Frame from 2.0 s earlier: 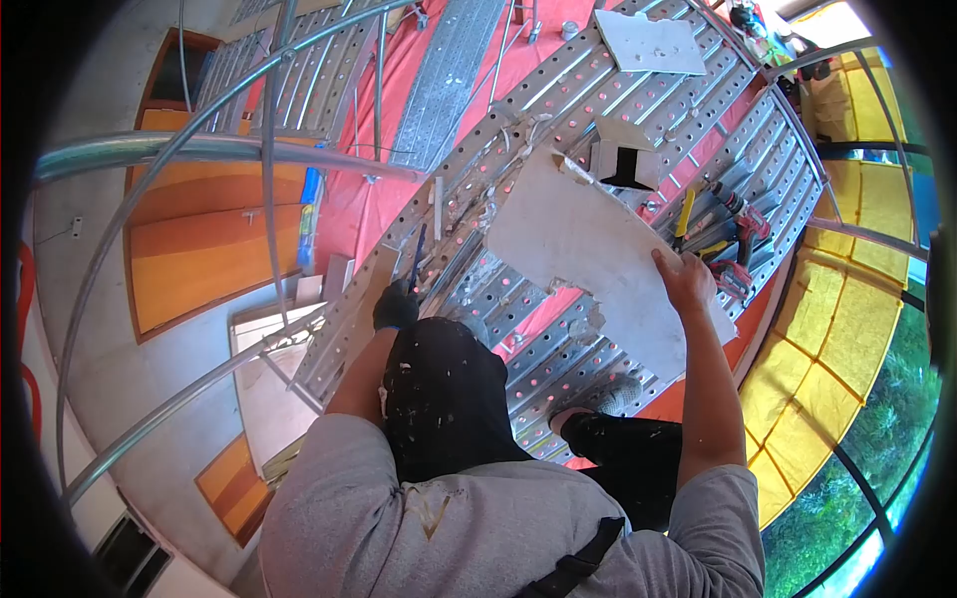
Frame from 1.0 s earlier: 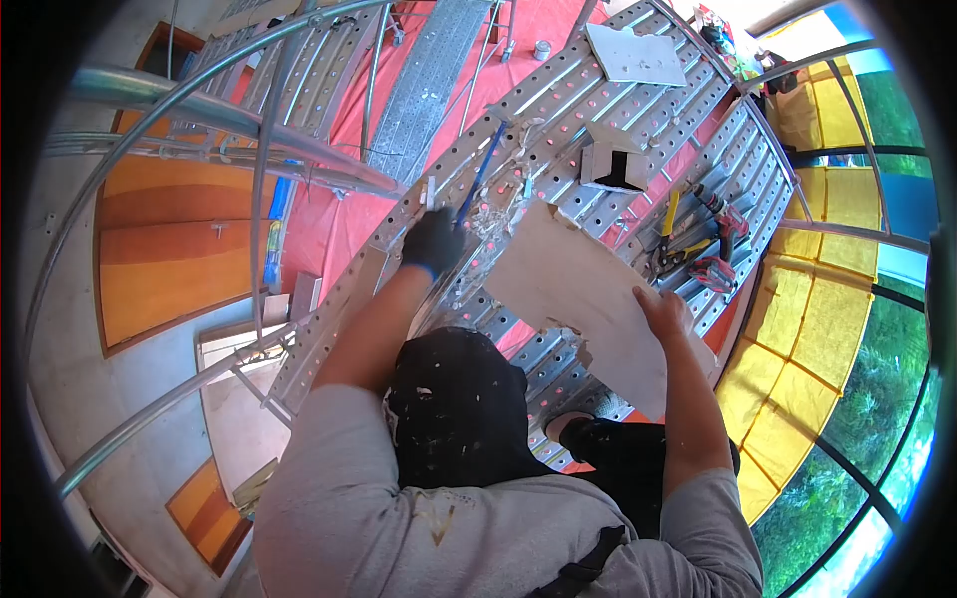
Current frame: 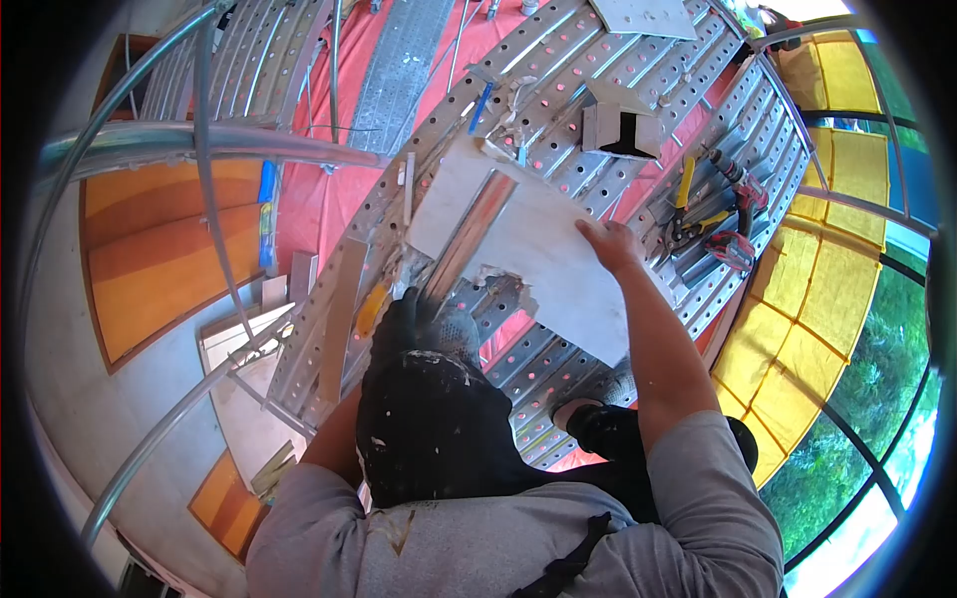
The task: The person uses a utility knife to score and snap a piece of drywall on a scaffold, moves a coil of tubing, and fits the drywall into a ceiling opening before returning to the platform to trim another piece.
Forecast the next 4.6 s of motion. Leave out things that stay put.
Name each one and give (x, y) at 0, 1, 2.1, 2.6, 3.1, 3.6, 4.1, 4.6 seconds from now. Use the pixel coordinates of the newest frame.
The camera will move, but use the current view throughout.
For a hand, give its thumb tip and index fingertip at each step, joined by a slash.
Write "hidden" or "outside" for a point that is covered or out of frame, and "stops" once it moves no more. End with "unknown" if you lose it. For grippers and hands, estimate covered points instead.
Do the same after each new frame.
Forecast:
notched white drywall piece: (526, 242) (489, 227) (500, 216) (492, 215) stops
shiny metal channel straightedge: (453, 262) (470, 247) (485, 269) stops
left hand: (432, 322)/(410, 292) (449, 306)/(433, 267) (469, 307)/(450, 271) (467, 311)/(455, 280) (465, 303)/(461, 290) stops
right hand: (577, 223)/(602, 232) (536, 200)/(576, 207) (549, 329)/(575, 291) (508, 272)/(523, 231) (515, 268)/(525, 222) (515, 264)/(524, 218) (504, 268)/(523, 218) (507, 268)/(525, 216)

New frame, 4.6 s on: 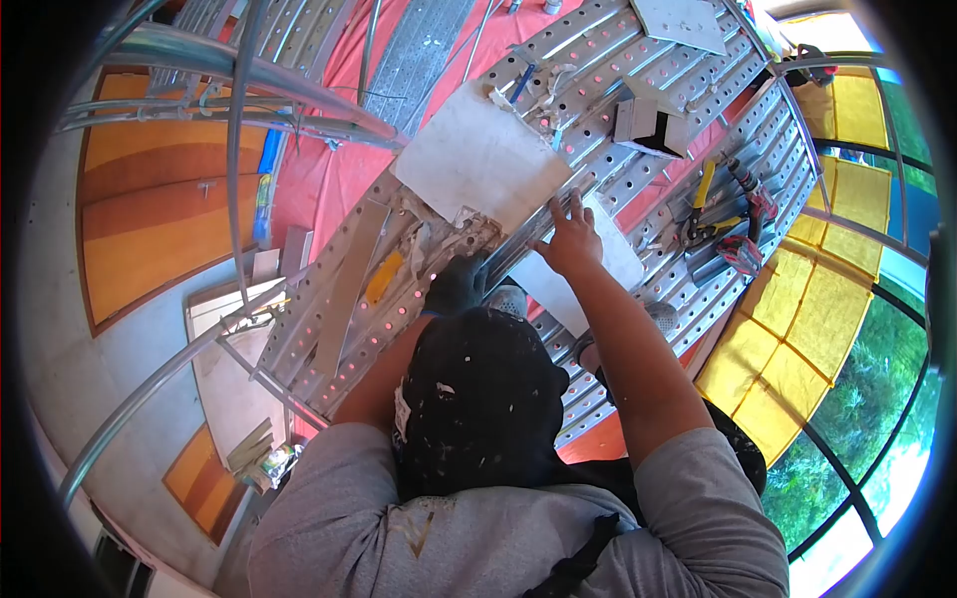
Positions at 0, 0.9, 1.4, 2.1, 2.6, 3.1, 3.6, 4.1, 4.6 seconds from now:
shiny metal channel straightedge: (511, 251) (509, 253) (496, 266) (492, 275) (488, 280) (488, 275) (504, 260) (492, 269) (501, 260)
yellow utility knife: (384, 277) (384, 277) (391, 266) (537, 189) (539, 203) (541, 190) (491, 245) (555, 180) (490, 235)
left hand: (482, 272)/(483, 259) (485, 270)/(484, 259) (391, 282)/(380, 261) (531, 208)/(530, 179) (537, 219)/(534, 198) (533, 206)/(538, 179) (487, 264)/(494, 233) (547, 198)/(552, 170) (479, 251)/(491, 222)

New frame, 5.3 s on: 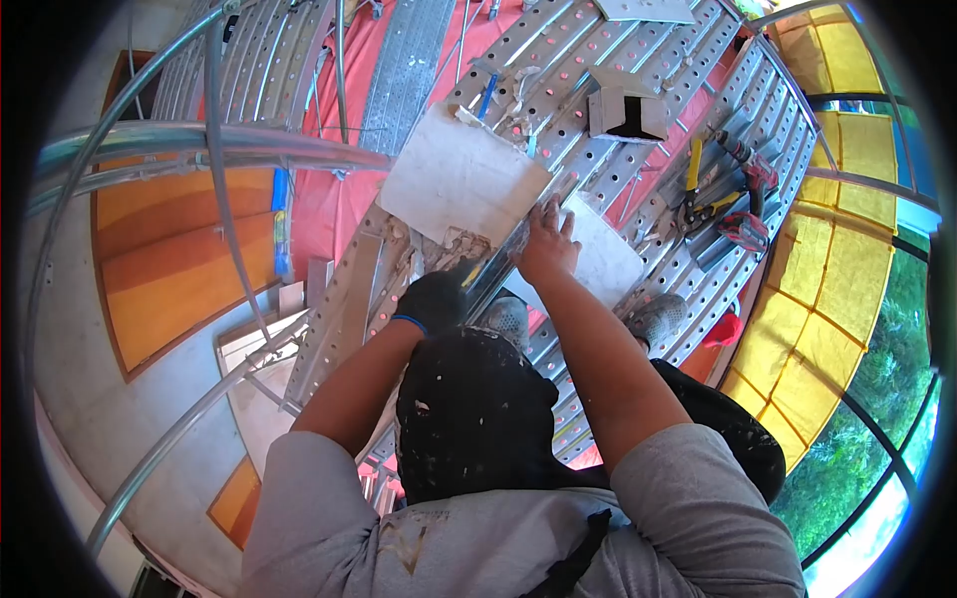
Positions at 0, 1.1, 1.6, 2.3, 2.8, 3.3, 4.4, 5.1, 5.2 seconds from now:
notched white drywall piece: (505, 202) (505, 202) (505, 202) (505, 202) (507, 212) (560, 141) (504, 217) (511, 212) (512, 212)
shiny metal channel straightedge: (490, 275) (484, 287) (493, 276) (489, 275) (450, 291) (462, 272) (464, 303) stops
yellow utility knife: (470, 277) (534, 185) (418, 291) (412, 319) stops
left hand: (463, 292)/(470, 264) (532, 210)/(529, 182) (420, 308)/(409, 283) (444, 330)/(432, 316) (406, 372)/(404, 372) (418, 362)/(410, 363) (424, 314)/(403, 287) (452, 146)/(432, 118) (449, 171)/(439, 147)
right hand: (518, 254)/(539, 206) (516, 252)/(538, 204) (517, 254)/(539, 207) (566, 221)/(586, 196) (577, 209)/(596, 224) (661, 165)/(665, 186) (557, 229)/(588, 190) (558, 300)/(566, 225) (555, 303)/(564, 229)

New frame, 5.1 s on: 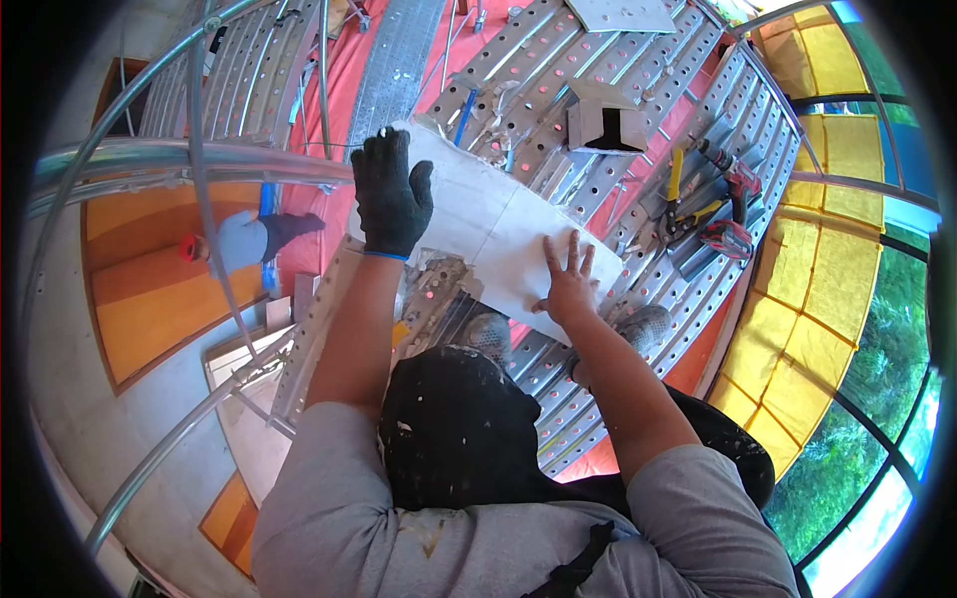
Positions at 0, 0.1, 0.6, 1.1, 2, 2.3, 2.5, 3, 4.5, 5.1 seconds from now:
notched white drywall piece: (490, 227) (491, 228) (490, 227) (474, 227) (428, 246) (423, 243) (445, 261) (493, 258) (434, 246) (443, 235)
blue hacksaw blade: (464, 118) (464, 118) (464, 118) (464, 118) (464, 118) (464, 118) (464, 118) (467, 111) (462, 244) (478, 242)
yellow utility knife: (399, 333) (399, 333) (399, 333) (390, 338) (401, 326) (392, 330) hidden hidden (353, 412) (353, 412)
left hand: (429, 164)/(408, 135) (428, 188)/(418, 164) (401, 183)/(361, 159) (387, 381)/(366, 358) (393, 356)/(379, 340) (388, 359)/(373, 345) (381, 264)/(361, 242) (451, 146)/(446, 141) (426, 351)/(424, 324) (452, 328)/(438, 306)
right hand: (539, 314)/(546, 240) (536, 318)/(544, 244) (532, 284)/(562, 219) (545, 250)/(576, 228) (540, 282)/(571, 266) (534, 288)/(561, 266) (533, 295)/(557, 279) (546, 299)/(564, 292) (513, 272)/(527, 240) (524, 274)/(536, 243)

